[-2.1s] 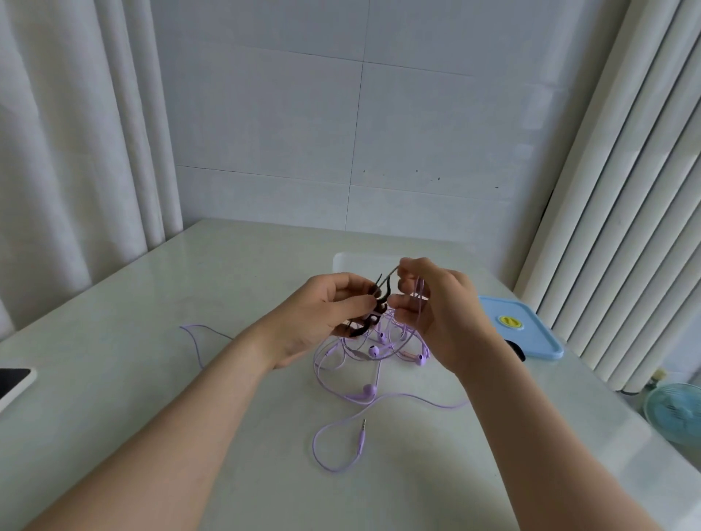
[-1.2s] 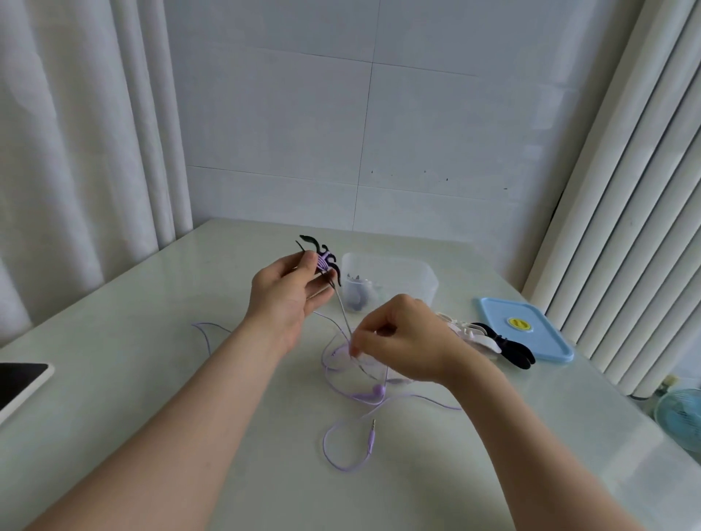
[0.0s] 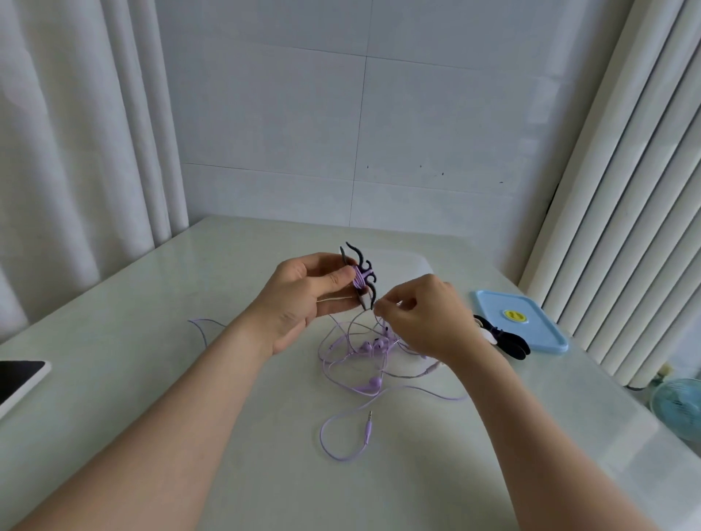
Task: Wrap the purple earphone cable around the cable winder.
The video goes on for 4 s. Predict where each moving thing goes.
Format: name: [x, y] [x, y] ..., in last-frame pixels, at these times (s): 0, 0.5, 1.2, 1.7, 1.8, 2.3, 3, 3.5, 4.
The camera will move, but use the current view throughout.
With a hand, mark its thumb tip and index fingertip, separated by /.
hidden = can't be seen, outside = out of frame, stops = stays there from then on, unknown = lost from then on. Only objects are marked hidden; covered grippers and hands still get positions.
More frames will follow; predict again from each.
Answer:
black cable winder: [360, 277] [345, 276] [374, 304] [375, 309] [377, 311] [347, 260] [379, 302] [362, 268] [343, 278]
single purple earphone cable: [367, 304] [347, 304] [381, 308] [382, 307] [381, 307] [355, 290] [383, 299] [369, 288] [360, 279]
left hand: [351, 274]/[357, 270] [339, 262]/[344, 273] [385, 297]/[382, 297] [379, 307]/[381, 298] [380, 314]/[383, 300] [348, 256]/[343, 258] [378, 297]/[380, 287] [353, 260]/[356, 265] [348, 271]/[339, 269]
right hand: [380, 302]/[381, 315] [352, 319]/[354, 339] [395, 272]/[389, 285] [402, 269]/[395, 266] [399, 272]/[392, 268] [364, 308]/[359, 318] [395, 263]/[395, 262] [381, 296]/[372, 310] [379, 258]/[369, 277]

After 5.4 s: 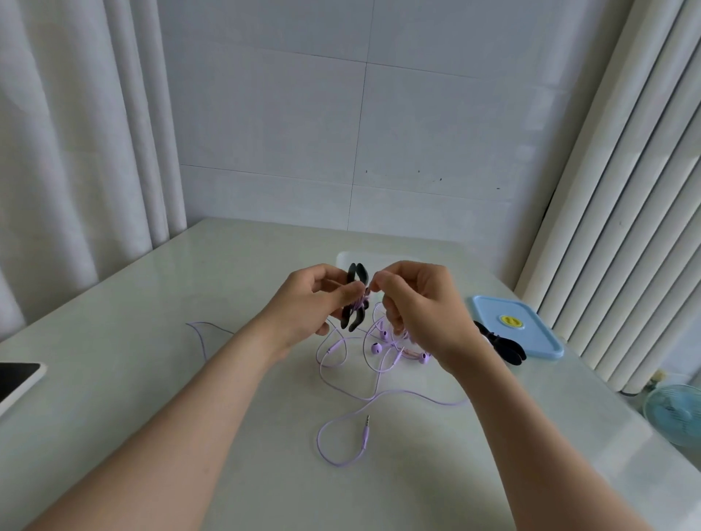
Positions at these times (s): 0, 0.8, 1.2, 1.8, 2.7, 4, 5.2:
black cable winder: [356, 296] [365, 275] [343, 271] [375, 327] [383, 274] [365, 280] [356, 282]
single purple earphone cable: [361, 299] [368, 278] [347, 280] [379, 319] [380, 276] [362, 284] hidden
tangled bunch of purple earphones: [383, 348] [383, 348] [383, 348] [383, 348] [383, 348] [383, 348] [377, 312]
clear plastic container: [380, 274] [380, 274] [380, 274] [380, 274] [380, 274] [361, 265] [341, 276]
left hand: [359, 282]/[354, 284] [353, 273]/[362, 269] [337, 264]/[334, 265] [375, 313]/[387, 307] [338, 271]/[352, 271] [348, 290]/[348, 287] [329, 264]/[352, 283]
right hand: [384, 278]/[375, 296] [392, 291]/[394, 297] [369, 310]/[366, 314] [383, 276]/[394, 289] [378, 292]/[378, 261] [381, 271]/[389, 282] [419, 326]/[405, 312]

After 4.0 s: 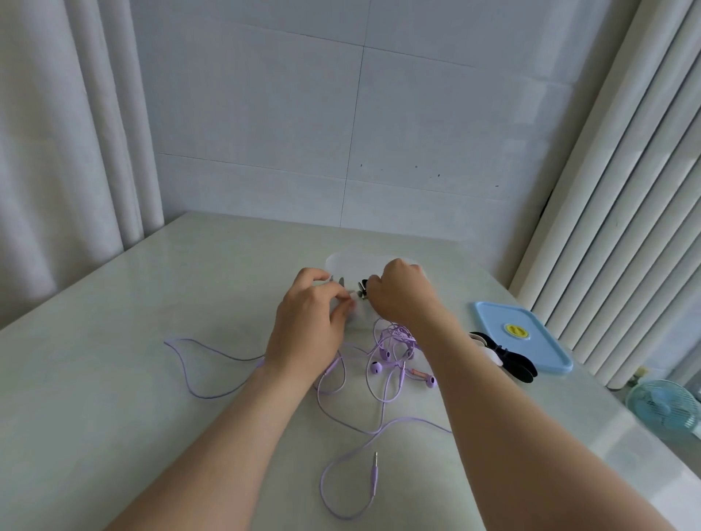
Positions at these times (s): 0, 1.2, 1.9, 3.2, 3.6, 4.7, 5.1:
tangled bunch of purple earphones: [391, 356] [380, 328] [314, 325] [340, 332] [337, 330] [335, 344] [345, 343]
clear plastic container: [367, 280] [340, 287] stops
left hand: [348, 301]/[348, 299] [329, 276]/[354, 297] [269, 251]/[298, 257] [334, 314]/[344, 306] [309, 297]/[325, 300] [300, 318]/[330, 314] [327, 329]/[317, 332]
right hand: [382, 279]/[392, 292] [426, 343]/[409, 326] [419, 362]/[399, 332] [477, 301]/[463, 285] [395, 342]/[392, 357] [399, 341]/[394, 339] [393, 325]/[410, 339]

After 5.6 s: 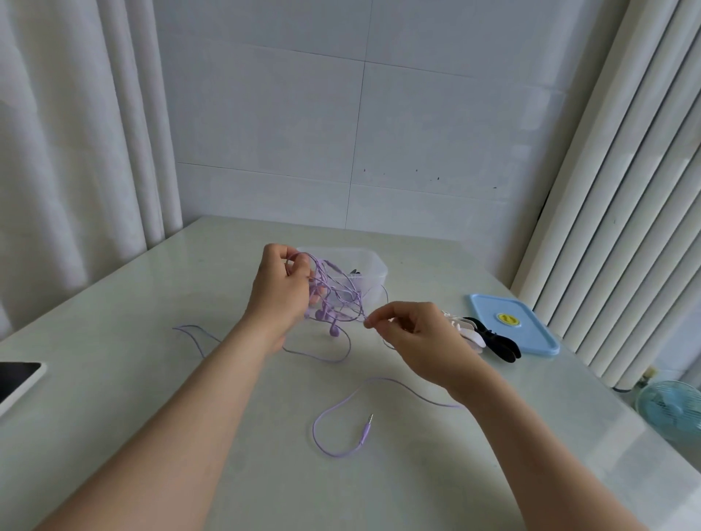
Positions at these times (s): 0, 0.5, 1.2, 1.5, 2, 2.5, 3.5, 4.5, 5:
tangled bunch of purple earphones: [333, 298] [325, 299] [360, 316] [358, 321] [357, 329] [354, 326] [343, 306] [353, 323] [336, 317]
left hand: [300, 256]/[298, 259] [292, 266]/[304, 256] [342, 292]/[357, 289] [339, 295]/[326, 296] [373, 299]/[380, 295] [358, 285]/[357, 288] [323, 239]/[329, 249] [356, 294]/[371, 279] [289, 259]/[296, 267]
right hand: [384, 322]/[370, 330] [381, 314]/[377, 328] [418, 282]/[406, 295] [411, 281]/[399, 294] [399, 288]/[386, 301] [387, 302]/[375, 311] [389, 328]/[380, 337] [382, 303]/[381, 308] [382, 316]/[396, 333]

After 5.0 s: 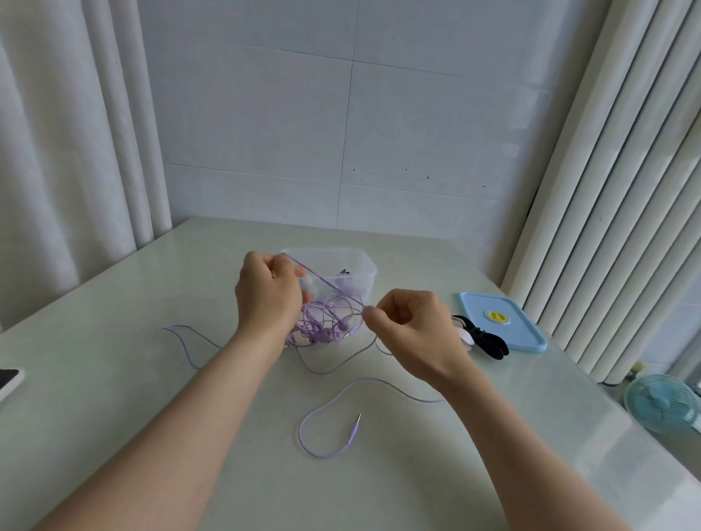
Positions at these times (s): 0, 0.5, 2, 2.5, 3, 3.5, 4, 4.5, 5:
tangled bunch of purple earphones: [323, 317] [333, 330] [336, 323] [332, 323] [341, 300] [324, 321] [320, 325] [325, 317] [333, 339]
left hand: [276, 260]/[283, 267] [311, 254]/[319, 263] [308, 320]/[313, 244] [304, 314]/[312, 284] [324, 284]/[307, 310] [289, 302]/[273, 311] [301, 293]/[274, 312] [294, 300]/[282, 310] [315, 309]/[310, 309]
right hand: [370, 315]/[383, 332] [359, 295]/[367, 281] [434, 277]/[432, 288] [358, 336]/[367, 346] [438, 261]/[429, 269] [458, 268]/[451, 269] [345, 326]/[345, 343] [461, 270]/[447, 266] [339, 340]/[365, 364]

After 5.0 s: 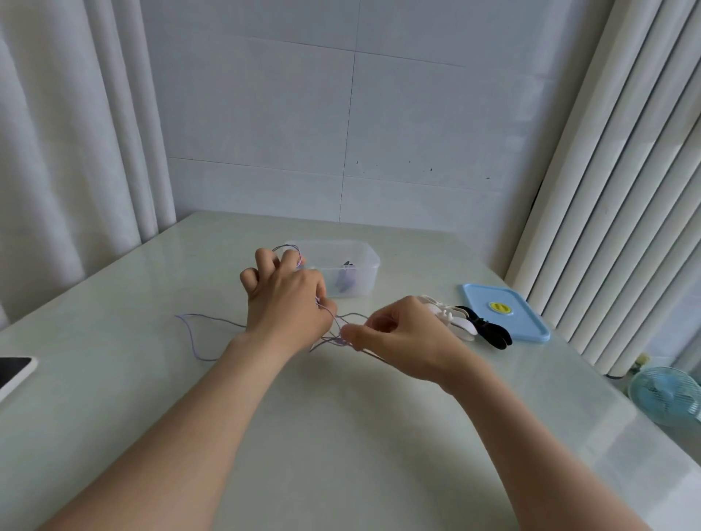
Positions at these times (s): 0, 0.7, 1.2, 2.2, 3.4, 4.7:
tangled bunch of purple earphones: [337, 328] [358, 307] [369, 312] [322, 323] [334, 281] [353, 299]
left hand: [320, 299]/[314, 299] [321, 287]/[314, 306] [385, 292]/[380, 298] [307, 255]/[330, 241] [345, 277]/[332, 270] [345, 267]/[340, 270]
right hand: [343, 328]/[369, 352] [394, 282]/[395, 273] [402, 281]/[394, 273] [451, 281]/[444, 310] [424, 289]/[423, 300] [371, 296]/[379, 299]

